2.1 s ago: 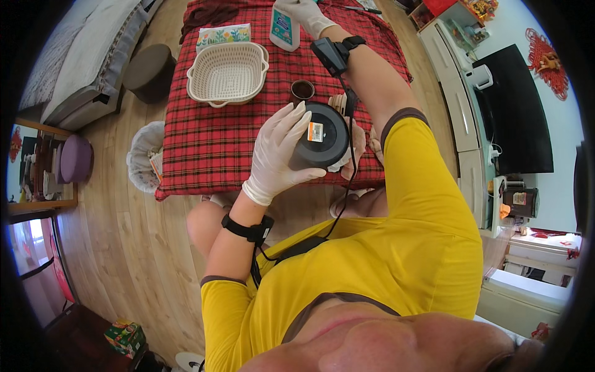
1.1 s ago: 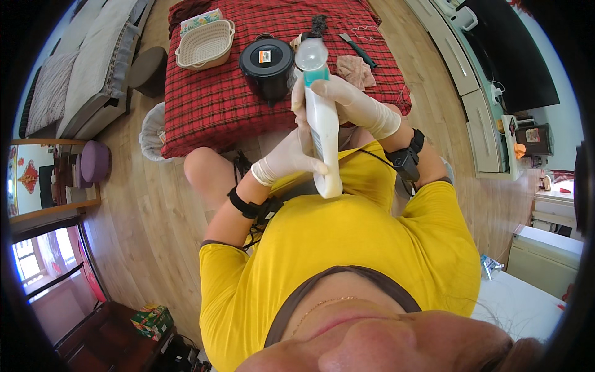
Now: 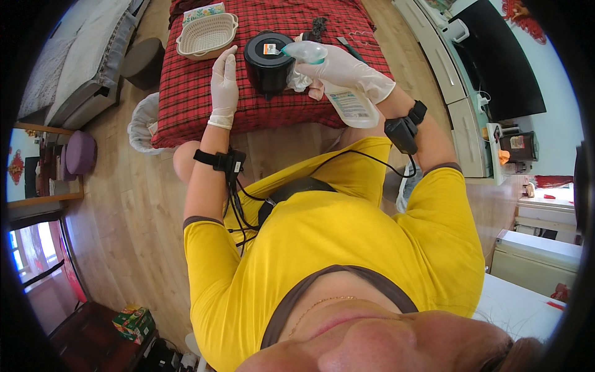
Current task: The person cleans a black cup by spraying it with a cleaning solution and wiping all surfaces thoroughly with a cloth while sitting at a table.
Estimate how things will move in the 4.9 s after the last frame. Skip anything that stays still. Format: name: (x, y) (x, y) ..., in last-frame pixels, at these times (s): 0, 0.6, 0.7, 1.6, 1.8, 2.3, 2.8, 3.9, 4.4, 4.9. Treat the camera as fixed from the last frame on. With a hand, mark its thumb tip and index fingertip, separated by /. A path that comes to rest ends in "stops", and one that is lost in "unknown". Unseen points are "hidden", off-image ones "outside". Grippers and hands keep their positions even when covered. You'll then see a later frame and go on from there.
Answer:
white spray bottle with teal nozzle: (342, 93) (333, 81) (333, 78) (366, 74) (365, 75) (364, 69) (347, 44) (280, 7) stops
steel wool scrubber: (318, 28) (318, 28) (318, 28) (318, 28) (318, 28) (318, 28) (318, 28) (318, 28) (321, 14) (292, 36)
left hand: (231, 57)/(234, 47) (226, 50)/(251, 37) unknown
right hand: (301, 68)/(290, 56) (285, 67)/(274, 56) (283, 62)/(273, 51) (312, 61)/(302, 54) (314, 65)/(302, 58) (315, 55)/(302, 49) (294, 41)/(277, 27) (311, 12)/(317, 0) (320, 14)/(323, 2) (293, 44)/(286, 26)

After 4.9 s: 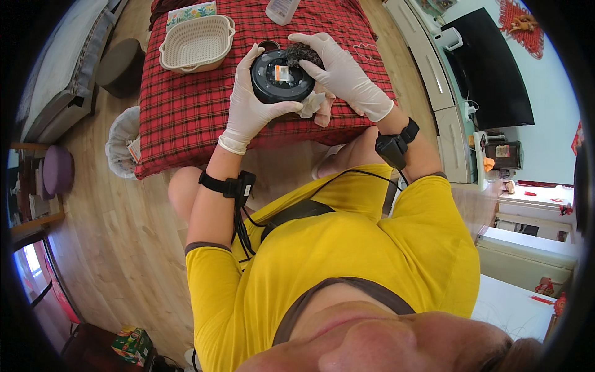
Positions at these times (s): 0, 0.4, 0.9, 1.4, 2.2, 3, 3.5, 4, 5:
steel wool scrubber: (303, 55) (297, 49) (278, 57) (267, 65) (307, 79) (312, 67) (292, 56) (274, 55) (306, 64)
right hand: (303, 64)/(295, 40) (295, 54)/(295, 41) (275, 65)/(273, 52) (267, 69)/(263, 57) (307, 84)/(300, 71) (312, 70)/(311, 59) (289, 61)/(285, 50) (273, 57)/(271, 45) (305, 67)/(301, 57)

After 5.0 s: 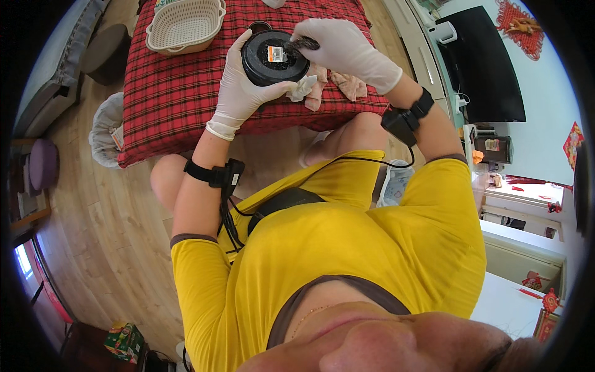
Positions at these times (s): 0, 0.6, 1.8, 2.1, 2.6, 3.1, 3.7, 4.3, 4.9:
black cup with sticker on its base: (275, 60) (268, 67) (276, 60) (275, 61) (274, 60) (264, 68) (273, 60) stops
steel wool scrubber: (302, 45) (256, 54) (326, 65) (321, 66) (298, 86) (251, 59) (296, 24) (303, 63) (324, 37)
left hand: (293, 86)/(254, 32) (292, 88)/(253, 30) (292, 94)/(247, 30) (292, 92)/(252, 30) (289, 90)/(251, 30) (292, 93)/(242, 28) (290, 91)/(227, 29) (287, 88)/(237, 27) (289, 89)/(238, 25)
right hand: (300, 48)/(296, 38) (253, 60)/(246, 48) (325, 67)/(321, 55) (314, 69)/(307, 54) (296, 93)/(280, 75) (251, 64)/(249, 51) (292, 31)/(294, 29) (301, 68)/(301, 56) (323, 32)/(333, 21)

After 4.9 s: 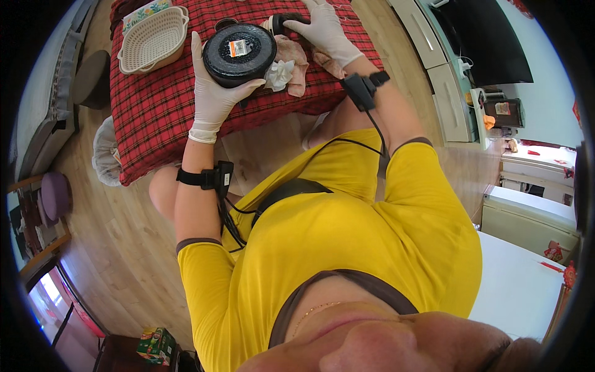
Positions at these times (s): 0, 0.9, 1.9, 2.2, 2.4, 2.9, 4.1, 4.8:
crumpled white wipe: (280, 74) (215, 80) (222, 59) (232, 42) (229, 46) (239, 53) (226, 42) (247, 72)
left hand: (264, 81)/(197, 31) (260, 79)/(197, 36) (265, 78)/(217, 34) (268, 80)/(217, 34) stops
right hand: (293, 14)/(301, 1) (235, 75)/(211, 69) (233, 66)/(213, 44) (252, 55)/(237, 29) (254, 55)/(234, 35) (256, 51)/(243, 43) (250, 40)/(234, 36) (271, 76)/(242, 64)

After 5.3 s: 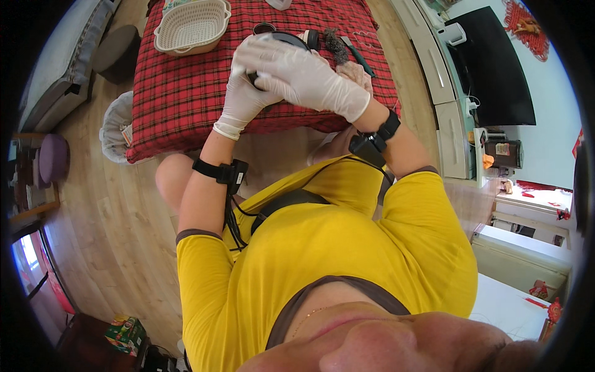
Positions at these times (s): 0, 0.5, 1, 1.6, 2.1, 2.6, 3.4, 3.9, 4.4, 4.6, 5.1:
crumpled white wipe: (253, 48) (296, 77) (293, 54) (291, 67) (308, 32) (297, 62) (247, 73) (245, 68) (275, 70) (274, 68) (253, 52)
right hand: (260, 85)/(246, 64) (312, 88)/(297, 76) (310, 69)/(301, 57) (304, 92)/(295, 75) (320, 33)/(306, 31) (311, 44)/(305, 42) (267, 83)/(248, 68) (271, 76)/(249, 65) (288, 75)/(289, 66) (284, 77)/(287, 70) (261, 58)/(268, 54)

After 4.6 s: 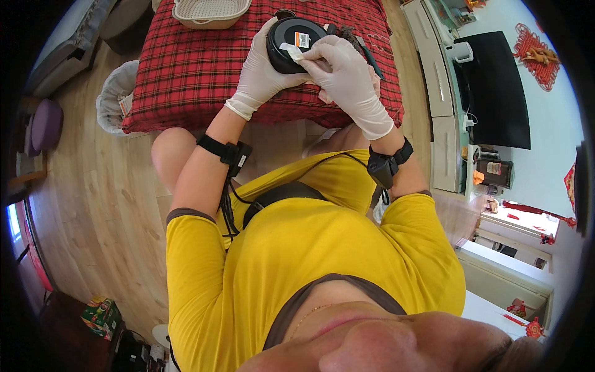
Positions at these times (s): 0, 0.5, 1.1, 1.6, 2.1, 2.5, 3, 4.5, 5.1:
crumpled white wipe: (294, 53) (275, 34) (298, 6) (315, 9) (269, 27) (301, 17) (329, 47) (323, 49) (316, 26)
right hand: (302, 63)/(306, 57) (281, 41)/(289, 39) (289, 9)/(298, 15) (318, 2)/(313, 5) (283, 31)/(283, 25) (313, 20)/(315, 19) (328, 38)/(327, 44) (315, 37)/(325, 39) (329, 33)/(326, 31)

